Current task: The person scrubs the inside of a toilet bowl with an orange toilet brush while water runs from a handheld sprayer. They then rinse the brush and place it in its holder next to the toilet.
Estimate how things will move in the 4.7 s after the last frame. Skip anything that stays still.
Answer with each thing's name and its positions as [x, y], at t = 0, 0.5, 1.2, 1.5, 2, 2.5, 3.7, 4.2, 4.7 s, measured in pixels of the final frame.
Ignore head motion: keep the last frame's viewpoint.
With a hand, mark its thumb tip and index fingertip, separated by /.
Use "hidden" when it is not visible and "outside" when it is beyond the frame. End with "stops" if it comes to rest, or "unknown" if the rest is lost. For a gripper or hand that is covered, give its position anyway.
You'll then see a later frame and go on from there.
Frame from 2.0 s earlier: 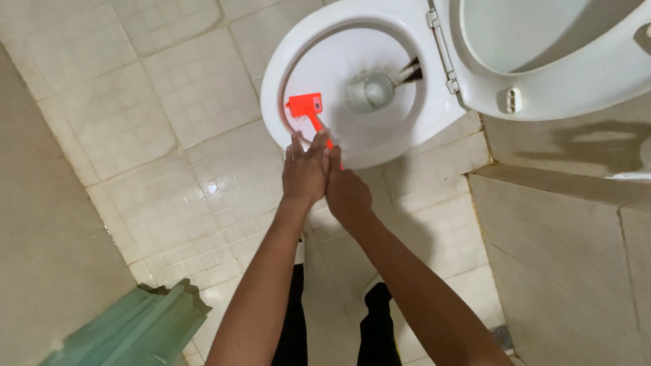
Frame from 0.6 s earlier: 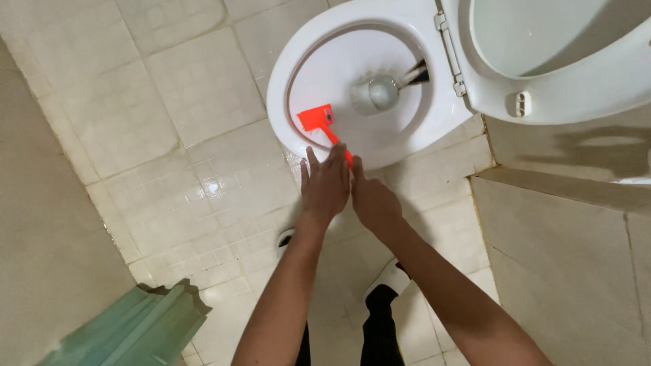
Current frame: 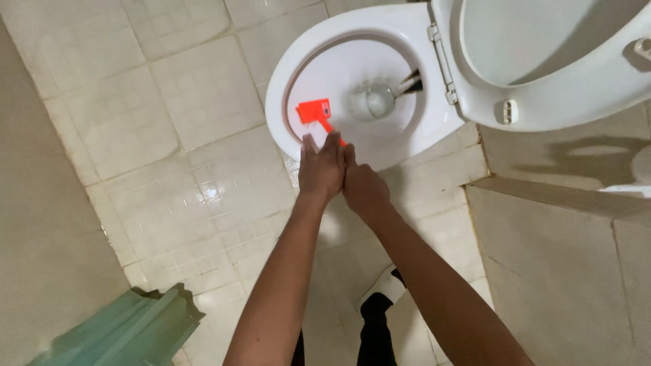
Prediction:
orange toilet brush: [325, 125] [340, 134] [347, 150] [349, 145] [338, 143] [325, 100] [322, 103] [323, 101] [330, 132]
left hand: [343, 149]/[336, 134] [358, 161]/[351, 144] [364, 176]/[357, 157] [364, 175]/[357, 155] [358, 175]/[347, 153] [343, 136]/[335, 113] [338, 142]/[334, 123] [339, 135]/[333, 117] [352, 161]/[342, 143]
right hand: [343, 168]/[352, 147] [358, 181]/[366, 161] [367, 197]/[375, 170] [370, 192]/[363, 179] [365, 185]/[362, 197] [343, 143]/[343, 162] [345, 146]/[339, 166] [347, 141]/[344, 165] [360, 162]/[367, 189]

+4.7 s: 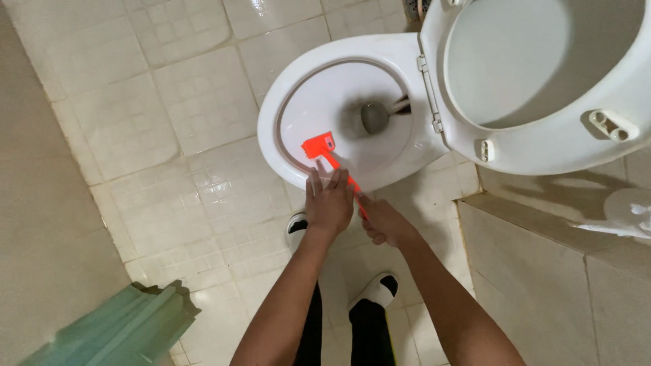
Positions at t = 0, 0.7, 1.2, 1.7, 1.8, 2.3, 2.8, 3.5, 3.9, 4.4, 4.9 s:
orange toilet brush: [331, 160] [312, 163] [311, 157] [313, 124] [313, 128] [314, 147] [338, 174] [346, 172] [326, 162] [313, 153] [320, 119]
left hand: [351, 189]/[343, 169] [333, 193]/[324, 173] [332, 190]/[323, 169] [330, 155]/[323, 135] [332, 158]/[324, 139] [333, 177]/[325, 158] [363, 194]/[351, 177] [371, 191]/[359, 175] [349, 186]/[338, 169] [332, 178]/[324, 161] [329, 148]/[326, 128]
right hand: [359, 191]/[365, 217] [339, 199]/[347, 228] [339, 196]/[346, 223] [336, 162]/[339, 189] [338, 164]/[338, 190] [341, 184]/[345, 211] [370, 196]/[392, 221] [379, 193]/[396, 219] [356, 189]/[369, 217] [341, 185]/[347, 213] [335, 157]/[332, 185]

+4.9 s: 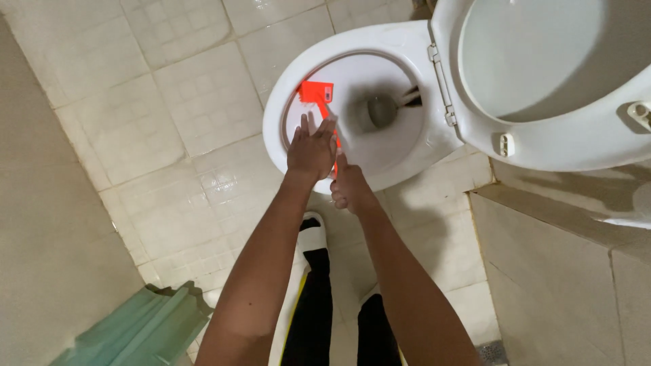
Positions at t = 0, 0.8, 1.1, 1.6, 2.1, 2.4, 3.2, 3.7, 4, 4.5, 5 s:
orange toilet brush: [323, 109] [334, 98] [325, 124] [329, 111] [321, 154] [321, 142] [319, 139] [322, 170] [305, 186] [289, 131] [286, 144]
left hand: [333, 139]/[330, 118] [342, 132]/[340, 111] [337, 155]/[333, 136] [342, 140]/[337, 122] [338, 183]/[330, 164] [341, 165]/[331, 147] [341, 161]/[330, 143] [349, 211]/[335, 184] [335, 223]/[318, 198] [312, 162]/[300, 140] [309, 180]/[297, 157]
right hand: [341, 148]/[338, 177] [349, 139]/[338, 167] [346, 163]/[340, 193] [350, 151]/[346, 179] [347, 191]/[349, 219] [351, 172]/[353, 200] [349, 168]/[357, 196] [364, 219]/[366, 237] [346, 230]/[353, 249] [326, 176]/[332, 200] [319, 190]/[327, 216]

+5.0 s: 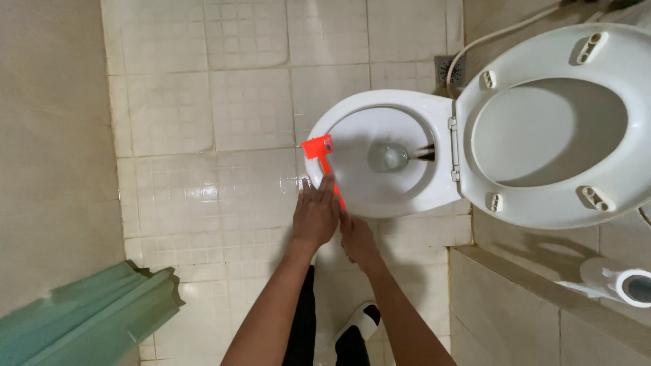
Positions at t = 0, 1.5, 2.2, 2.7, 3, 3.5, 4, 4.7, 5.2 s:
orange toilet brush: [325, 165] [329, 149] [325, 188] [343, 220] [339, 204] [372, 242] [412, 250] [446, 246] [452, 238]
left hand: [336, 199]/[330, 178] [338, 185]/[333, 165] [339, 219]/[331, 197] [359, 250]/[347, 229] [354, 234]/[343, 212] [389, 276]/[377, 252] [424, 284]/[415, 259] [451, 280]/[444, 253] [458, 268]/[450, 244]
right hand: [344, 209]/[343, 234] [344, 199]/[343, 224] [345, 232]/[348, 258] [367, 262]/[370, 283] [364, 246]/[367, 271] [396, 285]/[401, 307] [432, 297]/[432, 323] [458, 294]/[447, 318] [462, 284]/[455, 309]

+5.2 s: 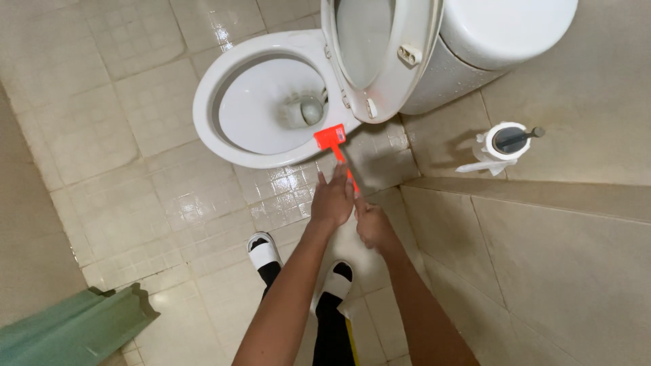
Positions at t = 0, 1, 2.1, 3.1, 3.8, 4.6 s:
orange toilet brush: [339, 155] [260, 165] [195, 110] [247, 35] [245, 29] [277, 25]
left hand: [351, 182]/[344, 162] [282, 188]/[271, 172] [214, 134]/[205, 119] [265, 65]/[259, 50] [261, 59]/[254, 43] [295, 54]/[288, 41]
right hand: [358, 196]/[358, 221] [291, 194]/[305, 220] [219, 140]/[233, 168] [265, 69]/[269, 101] [265, 65]/[272, 94] [297, 56]/[300, 86]

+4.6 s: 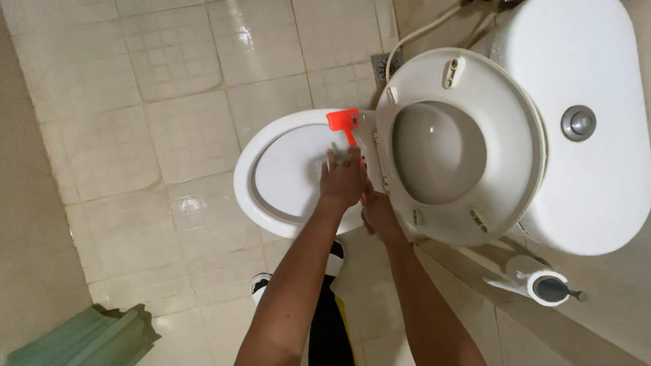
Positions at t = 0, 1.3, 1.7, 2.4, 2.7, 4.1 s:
orange toilet brush: [350, 137] [246, 211] [263, 242] [329, 283] [338, 279] [393, 265]
left hand: [363, 168]/[355, 148] [263, 235]/[253, 213] [280, 272]/[269, 246] [349, 308]/[339, 286] [356, 304]/[343, 280] [405, 294]/[394, 266]
right hand: [368, 177]/[366, 207] [269, 244]/[280, 273] [285, 282]/[289, 296] [355, 328]/[362, 352] [363, 322]/[366, 328] [407, 304]/[404, 330]

